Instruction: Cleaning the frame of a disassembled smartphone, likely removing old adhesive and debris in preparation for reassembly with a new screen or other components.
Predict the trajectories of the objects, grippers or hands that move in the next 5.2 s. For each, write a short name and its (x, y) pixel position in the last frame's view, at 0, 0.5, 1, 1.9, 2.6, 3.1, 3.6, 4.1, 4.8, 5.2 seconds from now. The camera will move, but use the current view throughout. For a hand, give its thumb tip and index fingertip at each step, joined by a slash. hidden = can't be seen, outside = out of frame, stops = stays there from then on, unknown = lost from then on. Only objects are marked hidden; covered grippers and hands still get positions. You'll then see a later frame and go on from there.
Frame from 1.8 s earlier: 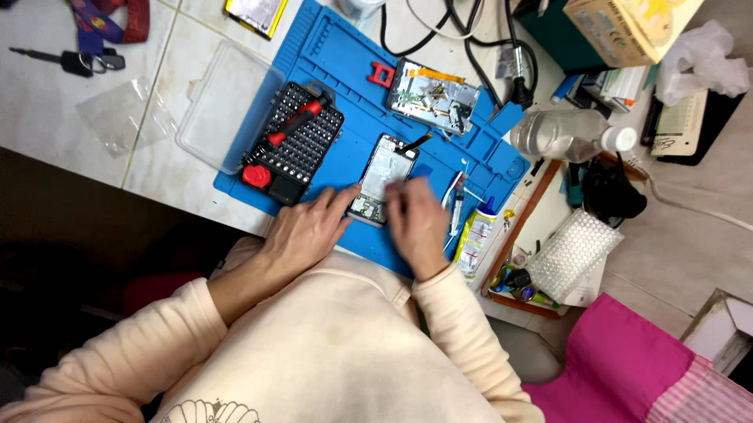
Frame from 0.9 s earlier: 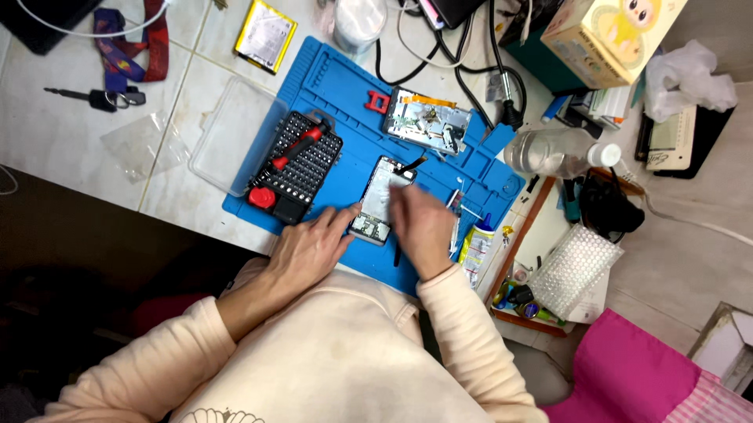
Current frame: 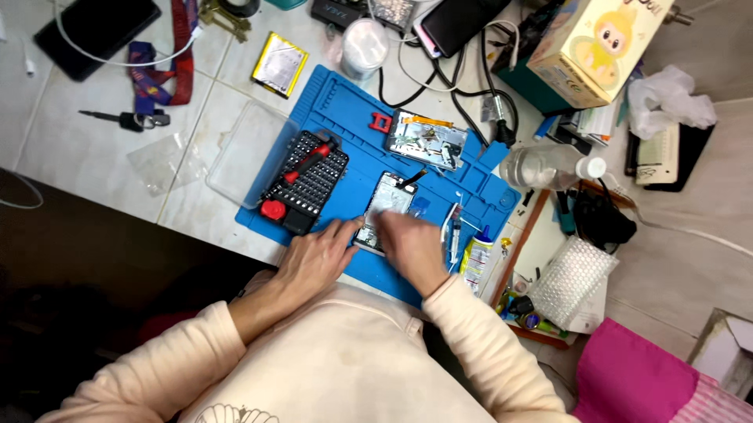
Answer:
pink and white toothbrush: (446, 230) (446, 230) (446, 230) (446, 230) (446, 230) (446, 230) (443, 244) (443, 245) (422, 252) (406, 241)
left hand: (356, 248)/(361, 224) (356, 248)/(360, 223) (356, 247)/(360, 222) (357, 246)/(361, 222) (357, 246)/(361, 223) (357, 249)/(362, 221) (373, 258)/(387, 229) (375, 254)/(379, 238) (358, 237)/(362, 237) (359, 237)/(362, 234)
right hand: (382, 228)/(385, 232) (379, 233)/(382, 232) (408, 204)/(413, 203) (401, 203)/(408, 208) (382, 230)/(390, 230) (372, 221)/(383, 224) (440, 241)/(444, 262) (430, 255)/(444, 259) (423, 258)/(418, 252) (404, 249)/(403, 245)

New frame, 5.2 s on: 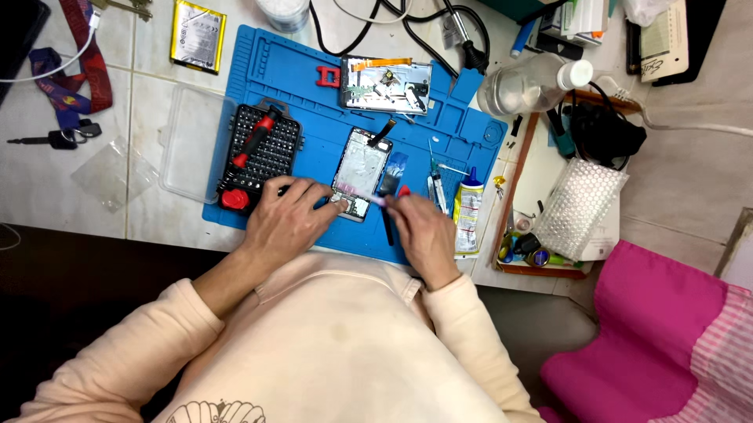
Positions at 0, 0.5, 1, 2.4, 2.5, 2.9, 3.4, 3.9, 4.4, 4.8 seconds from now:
pink and white toothbrush: (384, 203) (378, 202) (384, 196) (393, 205) (397, 191) (406, 191) (390, 192) (390, 183) (389, 205) (397, 207)
right hand: (388, 211)/(386, 207) (384, 210)/(381, 208) (390, 204)/(390, 202) (404, 221)/(398, 222) (406, 210)/(402, 209) (414, 208)/(415, 208) (390, 206)/(386, 204) (389, 189)/(390, 190) (395, 221)/(399, 224) (401, 223)/(405, 223)

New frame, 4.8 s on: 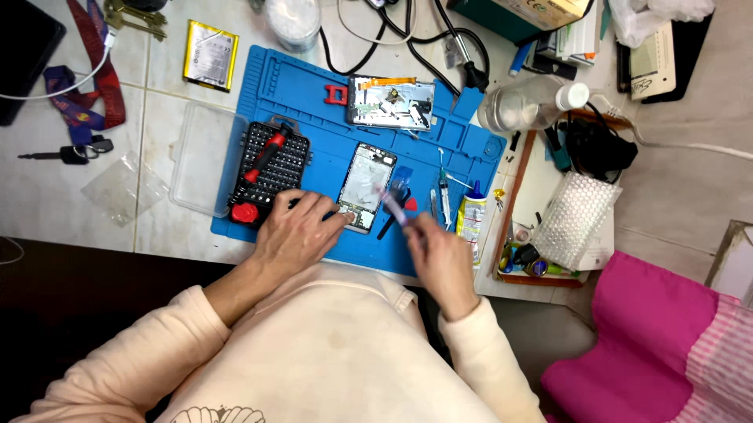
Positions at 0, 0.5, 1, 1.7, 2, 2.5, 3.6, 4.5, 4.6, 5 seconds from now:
pink and white toothbrush: (404, 220) (410, 207) (398, 203) (406, 210) (409, 209) (403, 194) (410, 205) (409, 211) (395, 212) (411, 199)
right hand: (405, 235)/(410, 235) (410, 219)/(417, 220) (398, 210)/(399, 211) (409, 223)/(414, 225) (411, 222)/(417, 223) (403, 202)/(407, 201) (412, 218)/(418, 219) (411, 227)/(418, 225) (393, 218)/(396, 217) (412, 212)/(421, 213)

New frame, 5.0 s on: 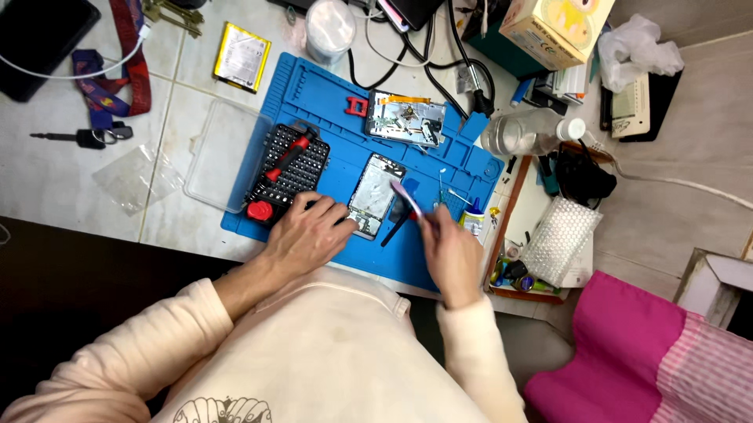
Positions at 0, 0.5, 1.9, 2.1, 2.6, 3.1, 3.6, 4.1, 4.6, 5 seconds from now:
pink and white toothbrush: (418, 213) (418, 241) (439, 244) (437, 242) (419, 237) (418, 212) (406, 217) (418, 214) (425, 231) (425, 231)
left hand: (348, 226)/(343, 230) (356, 226)/(353, 222) (363, 217)/(369, 209) (357, 210)/(363, 200) (346, 224)/(358, 197) (351, 239)/(359, 201) (353, 234)/(359, 199) (352, 235)/(356, 201) (381, 245)/(361, 249) (381, 240)/(371, 245)
right hand: (418, 224)/(426, 226) (428, 241)/(417, 255) (445, 246)/(440, 251) (442, 245)/(439, 249) (415, 241)/(414, 233) (416, 218)/(418, 213) (406, 225)/(407, 224) (422, 223)/(426, 226) (455, 227)/(463, 221) (445, 230)/(457, 227)

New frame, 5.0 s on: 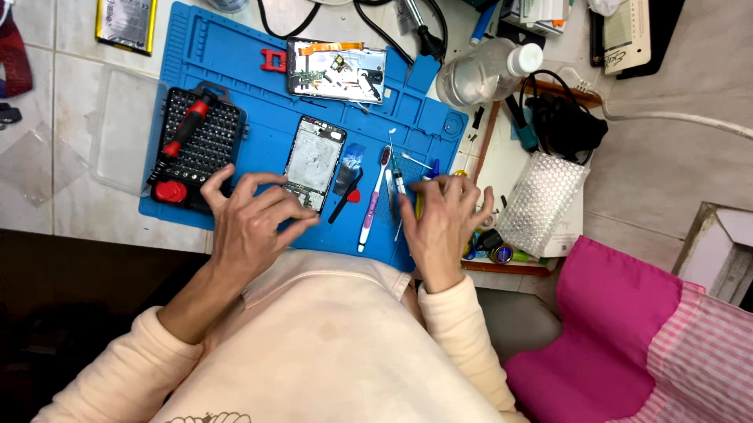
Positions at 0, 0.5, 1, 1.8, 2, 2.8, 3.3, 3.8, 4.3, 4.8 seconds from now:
pink and white toothbrush: (373, 201) (373, 201) (373, 201) (373, 201) (373, 201) (373, 201) (363, 192) (342, 216) (351, 204) (353, 189)
small syringe: (399, 184) (415, 195) (375, 206) (376, 210) (379, 214) (407, 198) (390, 176) stops
left hand: (316, 212)/(305, 219) (286, 203)/(279, 209) (295, 223)/(284, 205) (298, 217)/(284, 204) (299, 216)/(284, 205) (299, 208)/(283, 204) (295, 222)/(277, 160) (293, 227)/(285, 214) (287, 224)/(282, 218) (283, 220)/(280, 217)
right hand: (402, 197)/(415, 192) (409, 197)/(422, 191) (363, 213)/(377, 209) (364, 218)/(389, 220) (369, 219)/(393, 222) (391, 210)/(409, 189) (359, 234)/(377, 228) (359, 228)/(359, 225) (357, 218)/(362, 219) (364, 205)/(372, 207)

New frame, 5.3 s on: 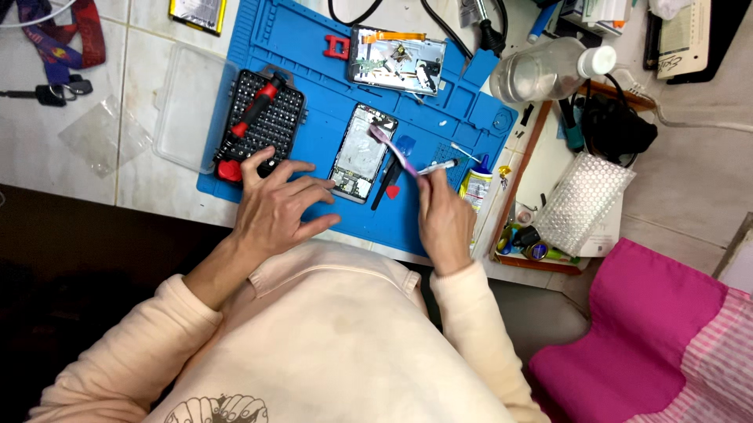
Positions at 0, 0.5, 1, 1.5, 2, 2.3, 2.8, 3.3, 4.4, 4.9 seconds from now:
pink and white toothbrush: (407, 166) (402, 170) (389, 196) (403, 182) (404, 171) (405, 189) (383, 186) (423, 201) (444, 145) (444, 145)
thin black and blue pry blade: (400, 154) (400, 154) (400, 154) (400, 154) (400, 154) (400, 154) (400, 154) (400, 154) (407, 164) (384, 190)
left hand: (342, 211)/(327, 202) (341, 218)/(326, 200) (341, 211)/(326, 199) (340, 209)/(325, 199) (341, 210)/(327, 198) (340, 210)/(325, 199) (340, 208)/(326, 201) (338, 209)/(328, 200) (343, 204)/(337, 185) (362, 186)/(356, 189)
right hand: (418, 183)/(423, 190) (407, 185)/(416, 193) (394, 204)/(406, 211) (412, 199)/(421, 207) (413, 188)/(422, 200) (417, 209)/(424, 219) (389, 203)/(401, 213) (428, 218)/(441, 220) (411, 168)/(426, 168) (393, 187)/(394, 184)

